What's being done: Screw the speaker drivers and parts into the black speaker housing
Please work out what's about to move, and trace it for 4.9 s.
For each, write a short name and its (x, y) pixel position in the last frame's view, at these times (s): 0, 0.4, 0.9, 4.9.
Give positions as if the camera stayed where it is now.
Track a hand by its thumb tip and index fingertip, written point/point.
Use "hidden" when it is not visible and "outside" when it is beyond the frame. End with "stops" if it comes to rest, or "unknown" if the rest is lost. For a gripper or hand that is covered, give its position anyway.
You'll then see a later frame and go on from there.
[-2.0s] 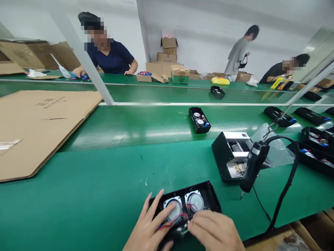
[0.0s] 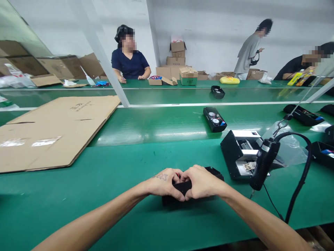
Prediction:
black speaker housing with two drivers: (192, 187) (192, 186) (194, 190) (200, 194)
black electric screwdriver: (264, 165) (264, 165) (264, 165) (259, 211)
left hand: (187, 204)/(173, 191) (186, 203)/(173, 194) (189, 207)/(172, 196) (198, 213)/(194, 208)
right hand: (186, 202)/(182, 190) (188, 199)/(187, 194) (185, 201)/(184, 193) (214, 205)/(225, 181)

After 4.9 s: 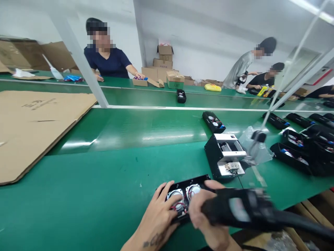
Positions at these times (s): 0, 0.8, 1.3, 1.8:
black electric screwdriver: (235, 208) (246, 183) (310, 180) (258, 165)
left hand: (182, 219)/(179, 214) (189, 208)/(186, 213) unknown
right hand: (197, 208)/(208, 183) (230, 181)/(233, 173) (273, 165)/(283, 166) (240, 162)/(243, 158)

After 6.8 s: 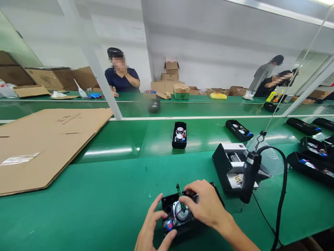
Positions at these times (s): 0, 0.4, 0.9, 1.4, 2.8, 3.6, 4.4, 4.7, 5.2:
black speaker housing with two drivers: (190, 208) (190, 210) (192, 209) (192, 210) (190, 198) (192, 212) (191, 205) stops
black electric screwdriver: (249, 177) (249, 177) (249, 177) (249, 177) (249, 177) (252, 174) (289, 169) (284, 191) (284, 163)
small green circuit board: (181, 197) (195, 200) hidden hidden hidden (199, 217) stops
left hand: (169, 225)/(166, 218) (168, 218)/(179, 219) (182, 230)/(183, 221) unknown
right hand: (181, 198)/(184, 199) (193, 207)/(192, 209) (198, 225)/(192, 232) (188, 229)/(185, 229) (188, 212)/(186, 203) (249, 175)/(253, 169) (262, 161)/(270, 163) (257, 186)/(259, 179) (260, 155)/(264, 153)

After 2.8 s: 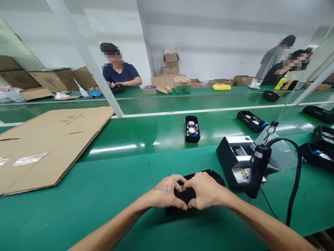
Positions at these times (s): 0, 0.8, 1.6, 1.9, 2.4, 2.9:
black speaker housing with two drivers: (193, 193) (195, 206) (195, 200) stops
black electric screwdriver: (258, 171) (258, 168) (303, 162) (298, 188) (298, 156) (290, 156)
left hand: (190, 211)/(178, 201) (186, 223)/(184, 223) (189, 219)/(184, 217) (189, 220)/(186, 218) (188, 218)/(186, 218) (188, 216)/(185, 218)
right hand: (191, 207)/(189, 198) (255, 170)/(260, 162) (271, 155)/(280, 156) (265, 182)/(268, 174) (268, 148)/(273, 145) (264, 149)/(272, 149)

